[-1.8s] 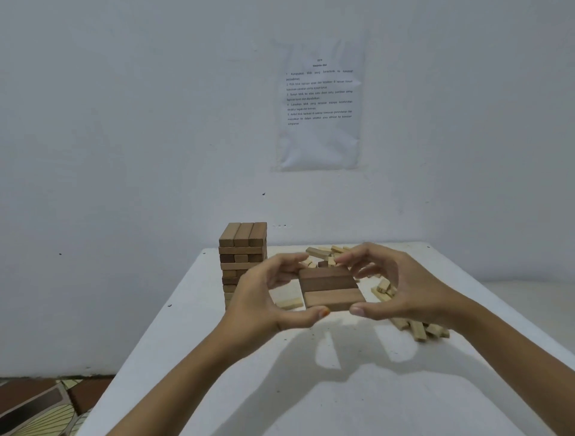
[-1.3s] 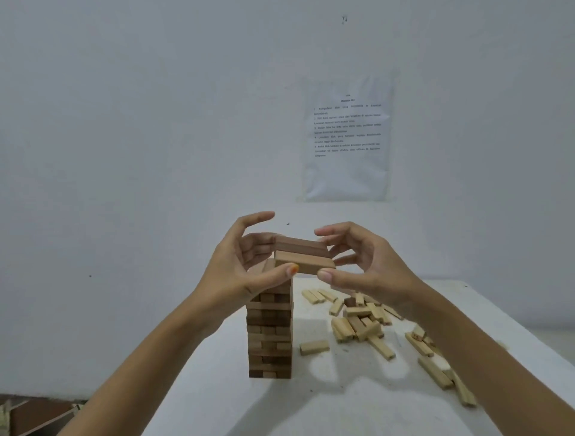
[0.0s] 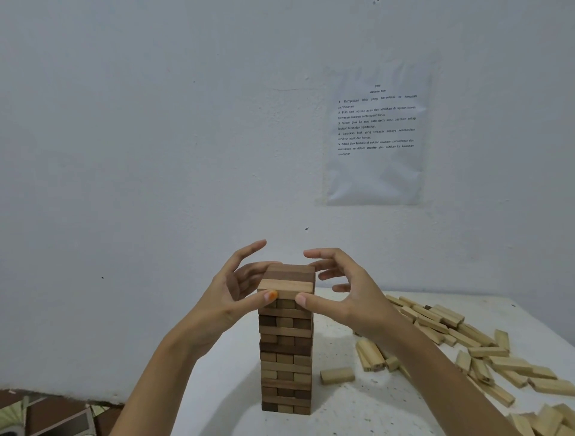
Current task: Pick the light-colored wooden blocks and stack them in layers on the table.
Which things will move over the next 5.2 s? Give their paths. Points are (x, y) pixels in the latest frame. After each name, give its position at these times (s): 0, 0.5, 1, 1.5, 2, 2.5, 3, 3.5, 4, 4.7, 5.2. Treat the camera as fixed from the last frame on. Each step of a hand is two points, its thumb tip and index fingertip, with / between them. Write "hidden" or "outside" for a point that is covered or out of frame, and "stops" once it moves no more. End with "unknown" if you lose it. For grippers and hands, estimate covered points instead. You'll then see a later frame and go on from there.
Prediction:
dark brown wooden block: hidden hidden hidden hidden hidden (396, 318) (391, 324) (387, 328) (384, 332) (366, 304) (360, 306)
left hand: (284, 301)/(269, 243) (257, 278)/(263, 255) (263, 291)/(269, 263) (254, 288)/(257, 253) (359, 240)/(357, 186) (402, 251)/(409, 242) (385, 308)/(381, 305) (407, 336)/(390, 309) (401, 322)/(388, 303) (360, 270)/(351, 264) (355, 283)/(348, 271)
right hand: (293, 296)/(303, 254) (297, 303)/(320, 253) (298, 294)/(319, 256) (290, 278)/(323, 251) (414, 200)/(375, 185) (437, 246)/(423, 251) (438, 307)/(428, 302) (433, 323)/(436, 305) (430, 324)/(431, 314) (434, 311)/(436, 312) (427, 327)/(445, 328)

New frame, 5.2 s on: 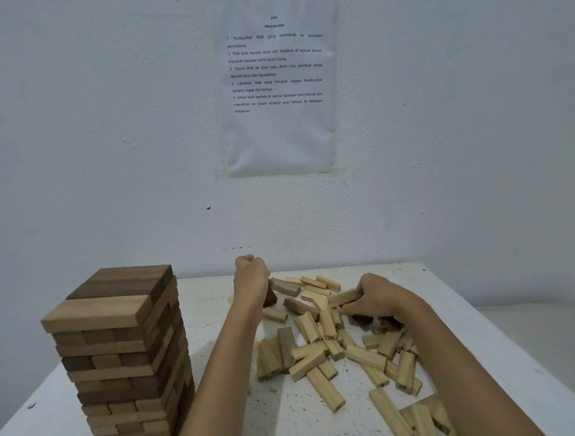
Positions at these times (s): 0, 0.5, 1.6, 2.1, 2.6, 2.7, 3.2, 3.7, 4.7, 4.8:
dark brown wooden block: (270, 295) (315, 267) outside outside outside outside outside outside outside outside
dark brown wooden block: (361, 318) (355, 271) outside outside outside outside outside outside outside outside
dark brown wooden block: (390, 321) (407, 284) outside outside outside outside outside outside outside outside
left hand: (259, 270)/(255, 255) (321, 254)/(305, 244) outside outside outside outside outside outside/(283, 428) outside outside
right hand: (339, 309)/(358, 308) (341, 259)/(353, 267) outside outside outside outside outside outside outside outside

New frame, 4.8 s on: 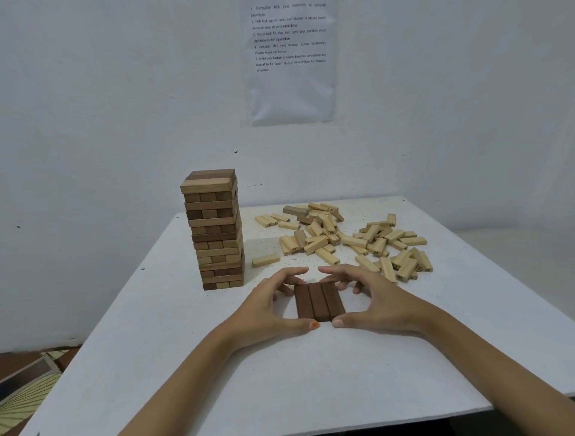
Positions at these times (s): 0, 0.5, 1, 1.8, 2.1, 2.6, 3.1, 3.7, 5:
dark brown wooden block: (304, 302) (306, 306) (306, 306) (303, 294) (280, 243) (208, 153) (187, 156) (191, 172) (191, 173)
dark brown wooden block: (318, 302) (321, 305) (321, 306) (319, 293) (299, 241) (228, 151) (203, 154) (205, 170) (206, 171)
dark brown wooden block: (333, 301) (336, 303) (336, 304) (336, 291) (318, 239) (249, 150) (220, 153) (223, 169) (223, 170)
left hand: (316, 325)/(309, 270) (320, 327)/(309, 270) (321, 329)/(308, 266) (316, 318)/(304, 253) (295, 271)/(281, 197) (224, 174)/(207, 99) (192, 167)/(192, 117) (197, 181)/(198, 137) (196, 183)/(206, 148)
right hand: (331, 322)/(319, 268) (328, 328)/(318, 274) (327, 329)/(317, 278) (327, 320)/(317, 273) (307, 269)/(297, 221) (233, 175)/(227, 129) (203, 165)/(206, 137) (203, 179)/(207, 154) (201, 184)/(206, 153)

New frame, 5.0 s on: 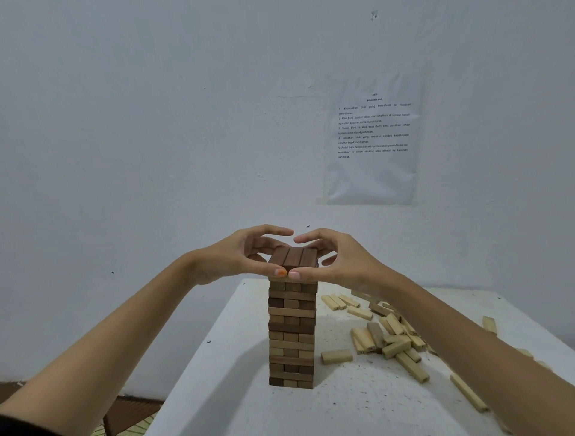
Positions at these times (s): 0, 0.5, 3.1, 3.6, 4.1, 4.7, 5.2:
left hand: (284, 272)/(294, 235) (248, 217)/(257, 217) unknown
right hand: (289, 274)/(293, 240) (351, 231)/(342, 217) unknown

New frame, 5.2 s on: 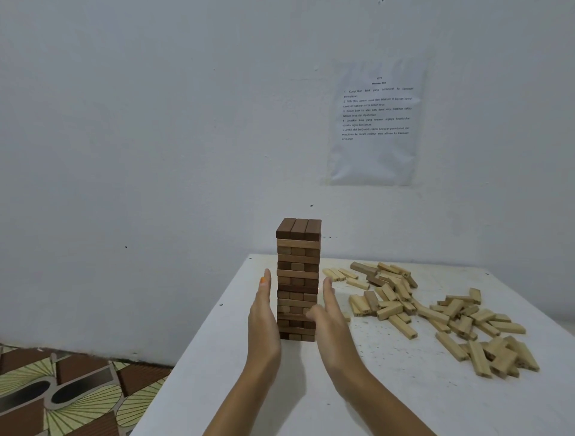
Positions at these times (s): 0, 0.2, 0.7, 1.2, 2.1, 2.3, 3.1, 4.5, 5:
tan wooden block: hidden hidden hidden hidden hidden (353, 254) (355, 253) hidden (395, 307)
grayish tan wooden block: (371, 301) (371, 301) (371, 301) (371, 301) (371, 301) (371, 301) (369, 295) (394, 255) (409, 305)
grayish tan wooden block: (364, 269) (364, 269) (364, 269) (364, 269) (364, 269) (364, 269) (364, 269) (406, 244) (423, 287)
left hand: (264, 276)/(272, 259) (250, 282)/(267, 265) (361, 291)/(382, 293) (375, 275)/(388, 271) (376, 270)/(376, 265) (355, 246)/(350, 245) (340, 237)/(355, 238) (373, 252)/(376, 253) (391, 284)/(392, 282)
right hand: (310, 304)/(326, 267) (341, 287)/(342, 266) (396, 302)/(375, 295) (435, 282)/(419, 275) (393, 271)/(387, 272) (369, 286)/(372, 291) (367, 297)/(369, 300) (386, 240)/(385, 247) (399, 281)/(396, 292)

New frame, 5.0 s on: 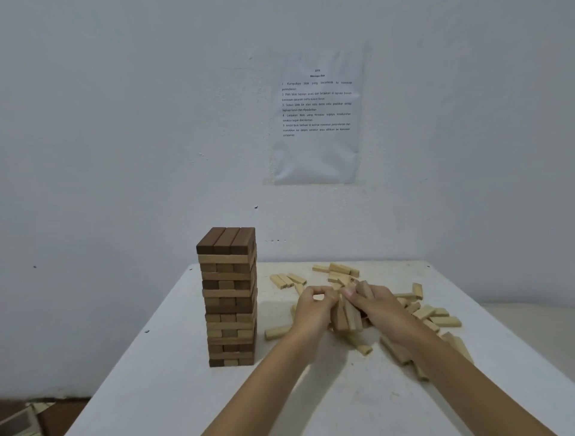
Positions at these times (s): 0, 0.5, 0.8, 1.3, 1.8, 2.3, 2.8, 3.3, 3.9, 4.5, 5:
tan wooden block: (340, 316) (313, 360) (311, 363) (309, 362) (317, 364) (332, 364) stops
grayish tan wooden block: (352, 313) (331, 358) (334, 365) (332, 360) (329, 359) (332, 351) stops
grayish tan wooden block: (366, 292) (359, 315) (355, 329) (348, 352) (339, 354) (331, 342) stops
left hand: (334, 291)/(335, 289) (314, 336)/(314, 332) (312, 337)/(311, 329) (299, 343)/(309, 327) (309, 348)/(311, 341) (340, 373)/(321, 320) (336, 366)/(315, 318) (337, 374)/(313, 316) (310, 338)/(319, 320) (322, 361)/(310, 322) (321, 360)/(310, 323)
right hand: (342, 288)/(340, 299) (320, 329)/(317, 335) (319, 339)/(318, 338) (347, 333)/(341, 325) (314, 387)/(322, 320) (343, 375)/(338, 318) (337, 372)/(355, 330) (336, 373)/(352, 328) (348, 379)/(353, 322) (344, 371)/(350, 329) (342, 367)/(352, 330)

